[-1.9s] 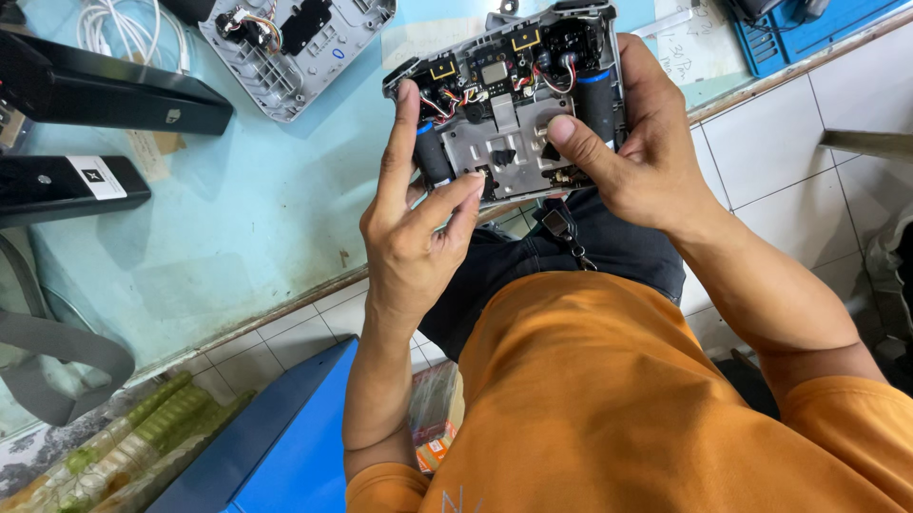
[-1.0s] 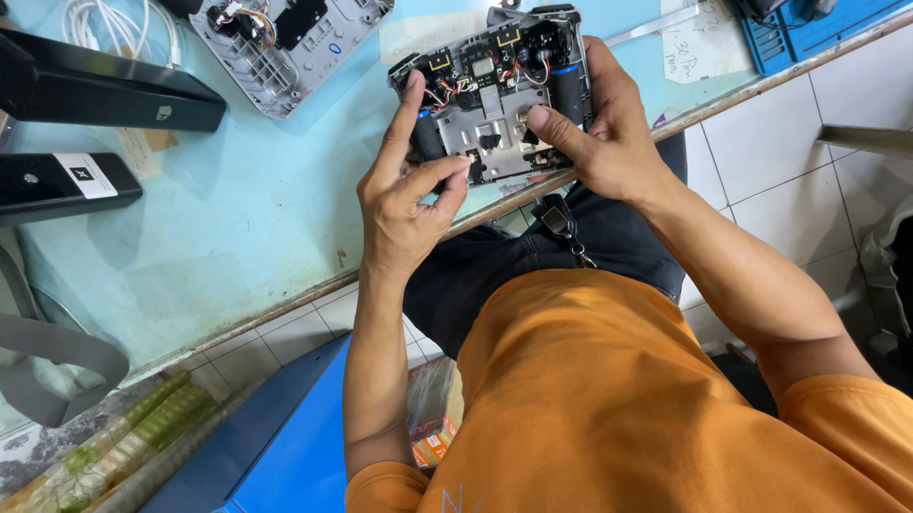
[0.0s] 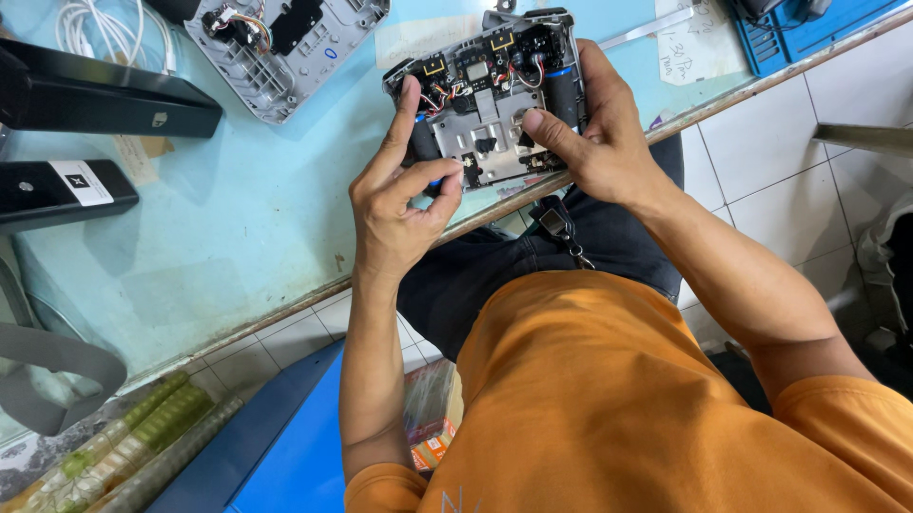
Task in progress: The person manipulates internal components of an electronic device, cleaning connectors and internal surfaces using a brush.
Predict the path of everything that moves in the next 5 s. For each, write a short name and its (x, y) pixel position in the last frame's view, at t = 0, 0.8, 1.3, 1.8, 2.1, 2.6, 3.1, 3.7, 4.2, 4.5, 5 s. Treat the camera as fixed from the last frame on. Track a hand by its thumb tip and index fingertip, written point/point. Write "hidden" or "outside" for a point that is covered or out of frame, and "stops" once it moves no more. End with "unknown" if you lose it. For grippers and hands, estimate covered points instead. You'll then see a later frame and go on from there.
opened grey remote controller with exposed circuitry: (484, 103) (483, 97) (491, 88) (497, 91) (492, 92) (496, 89) (491, 234) (476, 107) (481, 109) (485, 125) (494, 142)
left hand: (455, 170)/(458, 164) (464, 168)/(453, 157) (470, 188)/(448, 149) (491, 190)/(463, 146) (498, 190)/(454, 144) (493, 186)/(469, 140) (498, 301)/(465, 277) (457, 200)/(436, 177) (469, 208)/(455, 182) (479, 223)/(470, 207) (479, 245)/(485, 240)
right hand: (523, 117)/(538, 72) (518, 111)/(534, 60) (536, 104)/(543, 56) (529, 102)/(547, 56) (528, 113)/(544, 56) (532, 109)/(551, 47) (530, 235)/(531, 185) (519, 120)/(523, 65) (527, 119)/(530, 59) (542, 124)/(525, 61) (556, 138)/(526, 66)

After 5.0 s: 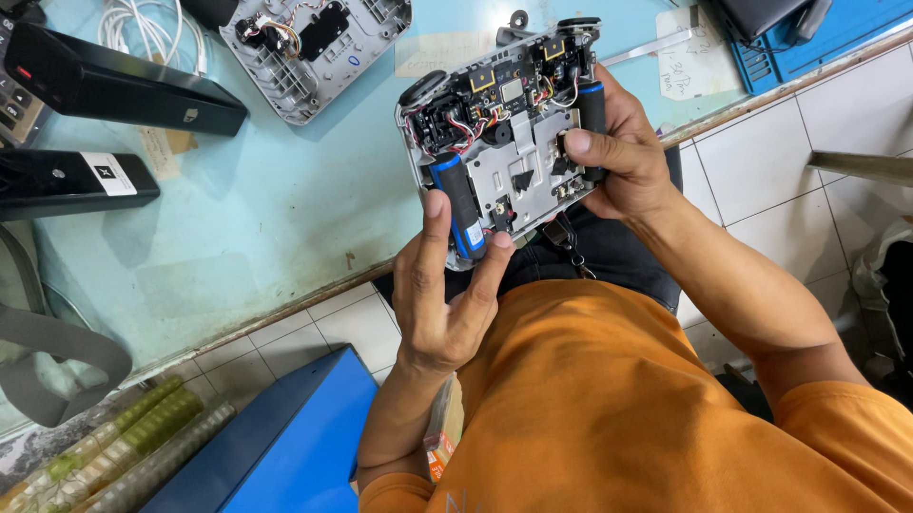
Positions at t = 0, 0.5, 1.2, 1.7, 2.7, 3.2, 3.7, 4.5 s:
opened grey remote controller with exposed circuitry: (511, 140) (479, 145) (457, 153) stops
left hand: (492, 238)/(501, 229) (456, 209)/(401, 163) (438, 213)/(392, 178) (443, 211)/(402, 191) (376, 182)/(368, 173) (375, 185)/(368, 175) (372, 187)/(365, 176) (364, 183)/(359, 170)
right hand: (569, 137)/(542, 72) (506, 147)/(518, 100) (491, 160)/(536, 87) (496, 156)/(537, 88) (561, 104)/(550, 90) (550, 108)/(540, 97) (556, 106)/(545, 100) outside

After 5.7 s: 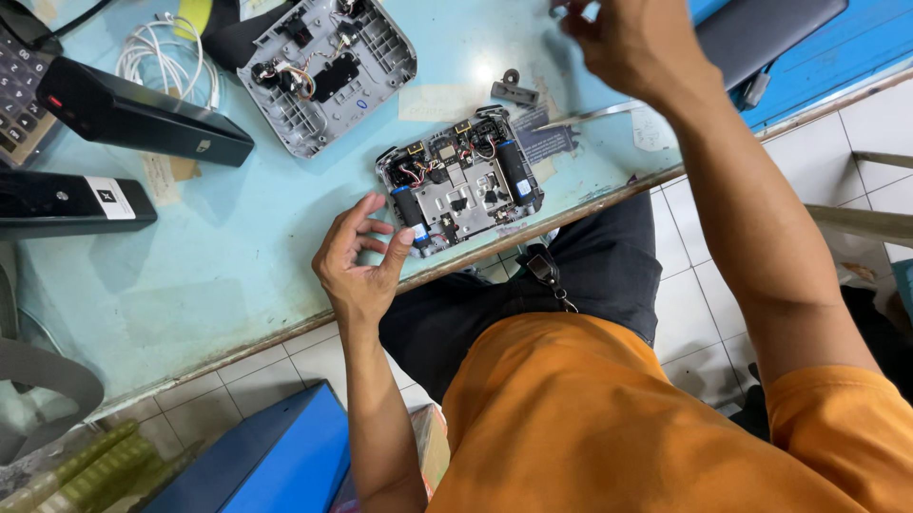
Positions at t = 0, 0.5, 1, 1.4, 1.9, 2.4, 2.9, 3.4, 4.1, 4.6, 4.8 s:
opened grey remote controller with exposed circuitry: (459, 181) (459, 181) (459, 181) (459, 181) (459, 181) (459, 181) (469, 161) (491, 119) (509, 145) stops
left hand: (411, 228)/(372, 191) (407, 225)/(372, 193) (395, 218)/(371, 194) (380, 218)/(370, 202) (375, 196)/(369, 185) (485, 100)/(478, 75) (503, 245)/(480, 70) (518, 218)/(486, 2) (522, 227)/(534, 18) stops

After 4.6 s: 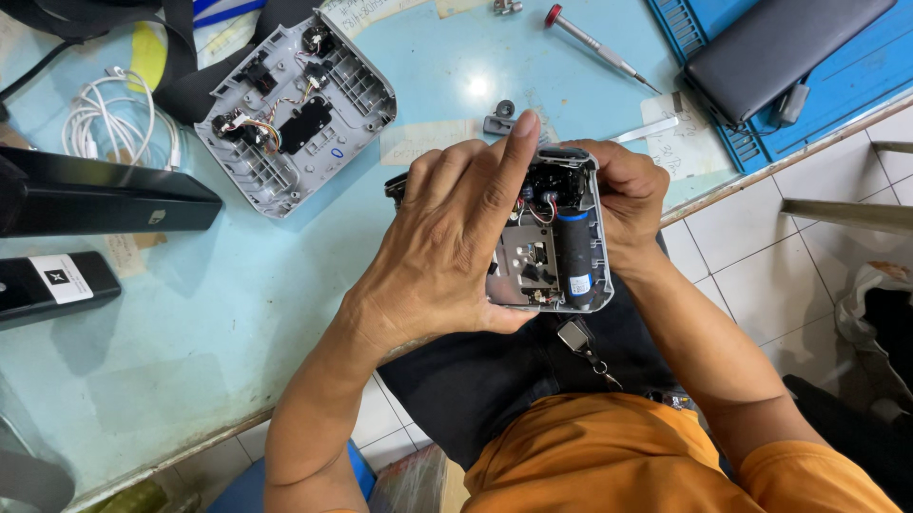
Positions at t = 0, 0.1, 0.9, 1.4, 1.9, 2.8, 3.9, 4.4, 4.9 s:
opened grey remote controller with exposed circuitry: (506, 231) (505, 232) (474, 210) (447, 197) (488, 192) (501, 192) (499, 173) (495, 179) (491, 184)
green toothbrush: hidden hidden hidden hidden hidden (614, 159) (691, 129) hidden hidden
left hand: (530, 316)/(521, 120) (527, 317)/(521, 117) (502, 295)/(476, 106) (467, 272)/(452, 90) (501, 279)/(487, 86) (534, 289)/(500, 84) (421, 258)/(534, 121) (399, 266)/(519, 125) (398, 277)/(503, 130)
right hand: (545, 196)/(550, 149) (543, 191)/(551, 144) outside outside outside (549, 197)/(555, 163) (619, 163)/(627, 97) (870, 94)/(901, 73) (851, 130)/(893, 99)

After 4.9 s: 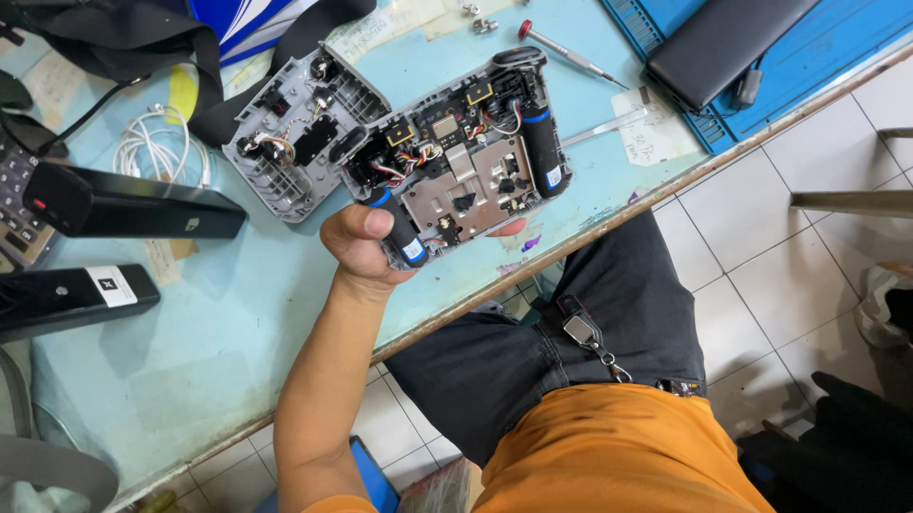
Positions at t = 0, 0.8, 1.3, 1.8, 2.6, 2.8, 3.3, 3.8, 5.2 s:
opened grey remote controller with exposed circuitry: (458, 162) (271, 121) (273, 118) (394, 227) (414, 280) (412, 279) (417, 288) (420, 295) (414, 288)
green toothbrush: hidden (651, 65) hidden hidden (511, 184) (511, 199) (511, 186) (504, 170) (504, 170)
left hand: (380, 225)/(460, 115) (189, 203)/(262, 63) (199, 191)/(272, 63) (318, 276)/(373, 200) (355, 331)/(383, 267) (353, 333)/(377, 268) (359, 350)/(366, 277) (363, 362)/(367, 286) (349, 336)/(407, 244)
right hand: (781, 110)/(816, 82) (605, 57)/(621, 16) unknown

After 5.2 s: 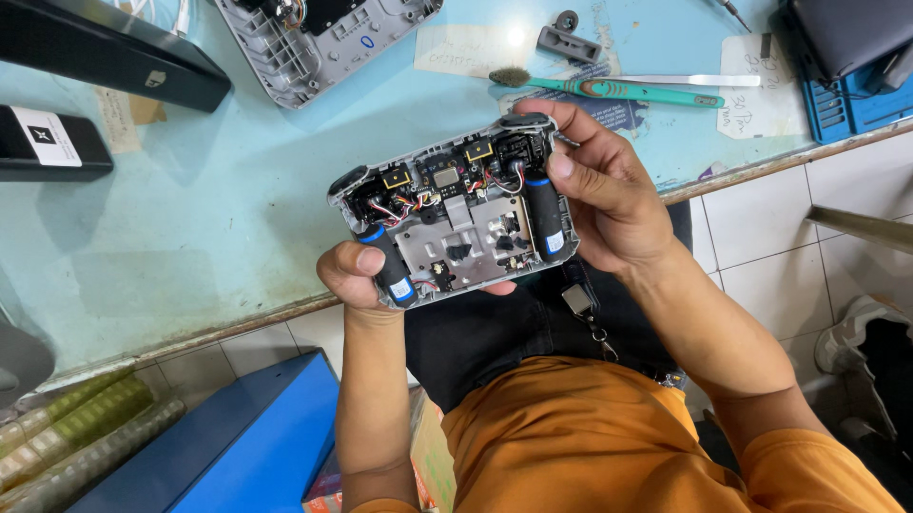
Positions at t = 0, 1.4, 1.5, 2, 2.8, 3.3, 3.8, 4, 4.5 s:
opened grey remote controller with exposed circuitry: (456, 214) (502, 279) (498, 279) (484, 274) (516, 297) (517, 295) (512, 301) (510, 301) (525, 300)
left hand: (368, 258)/(458, 154) (517, 391)/(521, 300) (508, 390)/(516, 294) (390, 326)/(486, 225) (414, 302)/(502, 224) (422, 307)/(504, 230) (414, 312)/(507, 231) (417, 318)/(502, 233) (429, 306)/(516, 233)
right hand: (552, 164)/(524, 107) (564, 186)/(515, 124) (562, 184)/(514, 121) (573, 212)/(570, 204) (553, 219)/(531, 210) (544, 214)/(537, 209) (554, 215)/(540, 198) (562, 242)/(559, 220) (558, 232)/(549, 220)

